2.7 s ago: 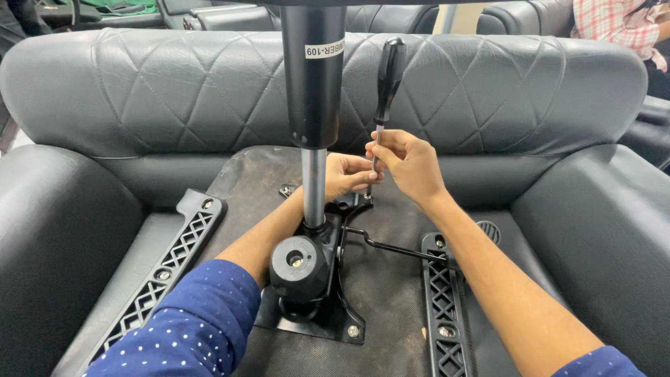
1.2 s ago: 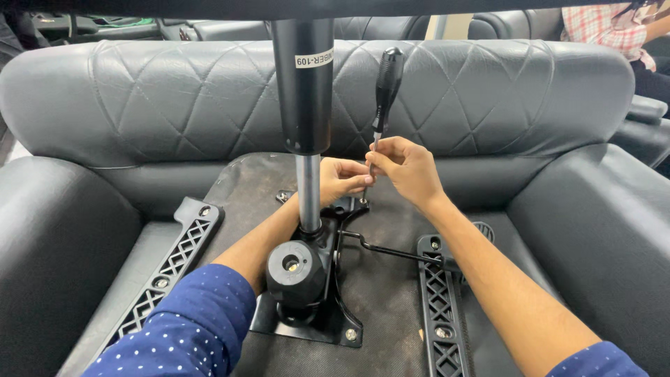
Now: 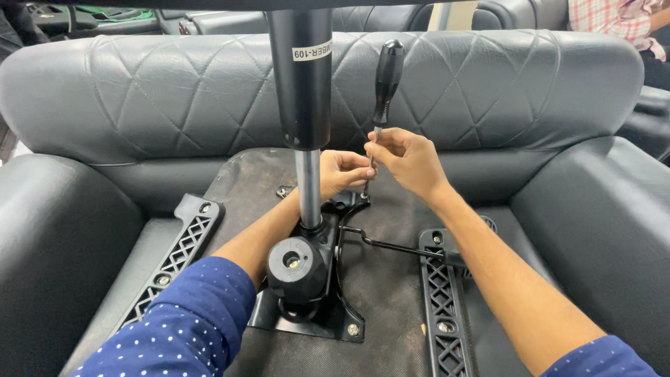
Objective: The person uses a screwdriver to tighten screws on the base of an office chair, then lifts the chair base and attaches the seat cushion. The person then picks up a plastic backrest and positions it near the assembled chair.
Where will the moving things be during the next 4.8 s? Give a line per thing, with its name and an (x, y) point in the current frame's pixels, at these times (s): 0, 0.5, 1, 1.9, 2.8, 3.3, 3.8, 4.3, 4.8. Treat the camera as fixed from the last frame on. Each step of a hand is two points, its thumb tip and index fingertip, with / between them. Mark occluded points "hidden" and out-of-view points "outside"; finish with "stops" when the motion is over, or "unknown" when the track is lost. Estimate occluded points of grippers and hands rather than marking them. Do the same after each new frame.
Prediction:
right hand: (373, 147)/(372, 138) (375, 140)/(374, 135) (377, 141)/(372, 135) (374, 143)/(371, 131) (377, 144)/(372, 133) (373, 146)/(371, 137) (374, 144)/(372, 130) (373, 144)/(370, 137) (403, 124)/(392, 122)

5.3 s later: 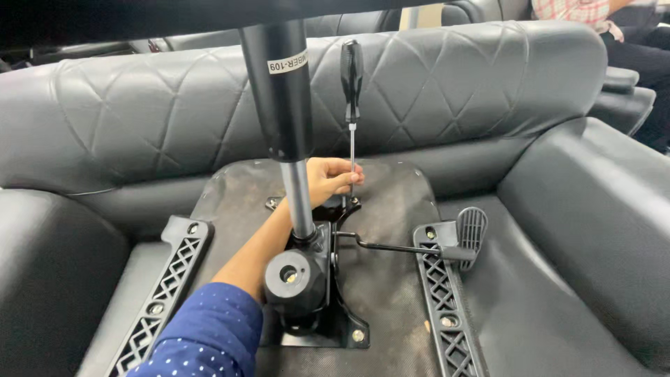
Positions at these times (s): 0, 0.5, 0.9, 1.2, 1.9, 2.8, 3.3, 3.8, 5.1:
black-handled screwdriver: (353, 111) (352, 108) (345, 106) (352, 111) (366, 115) (364, 114) (364, 114) (368, 115) (359, 113)
right hand: (456, 146)/(451, 136) (475, 144)/(463, 136) (478, 162)/(457, 155) (402, 171)/(393, 170) (358, 147)/(353, 142) (356, 153)/(354, 146) (358, 150)/(354, 142) (357, 152)/(358, 144) (353, 139)/(352, 137)

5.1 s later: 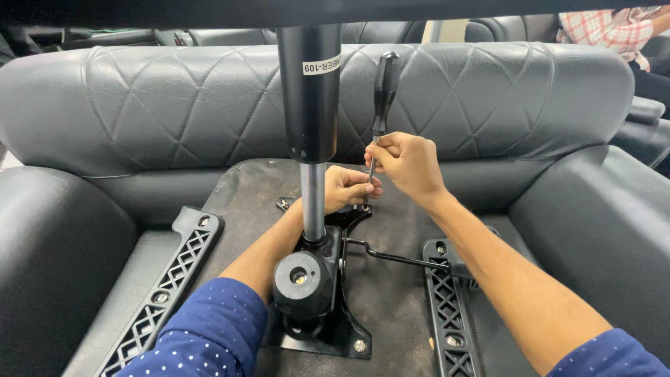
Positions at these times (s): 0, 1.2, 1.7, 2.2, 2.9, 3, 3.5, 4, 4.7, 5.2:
right hand: (371, 147)/(370, 145) (381, 124)/(376, 120) (378, 126)/(370, 110) (375, 128)/(368, 121) (380, 125)/(365, 115) (378, 127)/(365, 118) (374, 124)/(368, 117) (368, 126)/(371, 134) (360, 106)/(377, 133) (356, 108)/(371, 130)

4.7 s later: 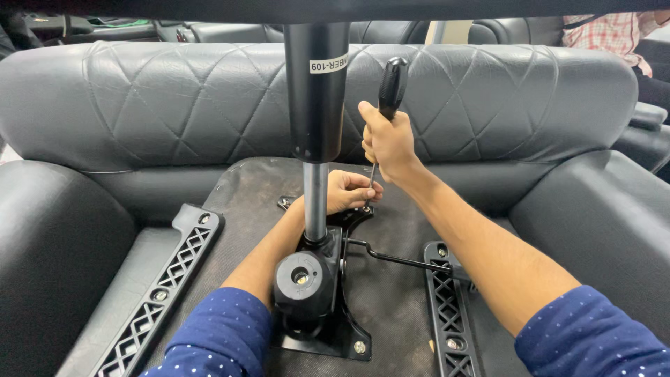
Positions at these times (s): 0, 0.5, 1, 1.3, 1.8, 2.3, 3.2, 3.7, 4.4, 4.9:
black-handled screwdriver: (382, 128) (380, 127) (378, 128) (380, 127) (391, 128) (395, 130) (380, 159) (354, 187) (407, 187) (402, 196)
left hand: (373, 192)/(379, 190) (373, 192)/(378, 193) (373, 192)/(378, 193) (374, 192)/(379, 193) (376, 193)/(380, 194) (375, 194)/(379, 193) (367, 199)/(365, 194) (281, 220)/(280, 216) (285, 212)/(277, 200) (283, 196)/(281, 196)
right hand: (363, 106)/(380, 133) (359, 107)/(374, 130) (354, 108)/(381, 127) (361, 102)/(373, 125) (376, 104)/(378, 126) (377, 108)/(388, 127) (367, 175)/(368, 184) (340, 206)/(347, 206) (382, 200)/(375, 201) (375, 205)/(363, 207)

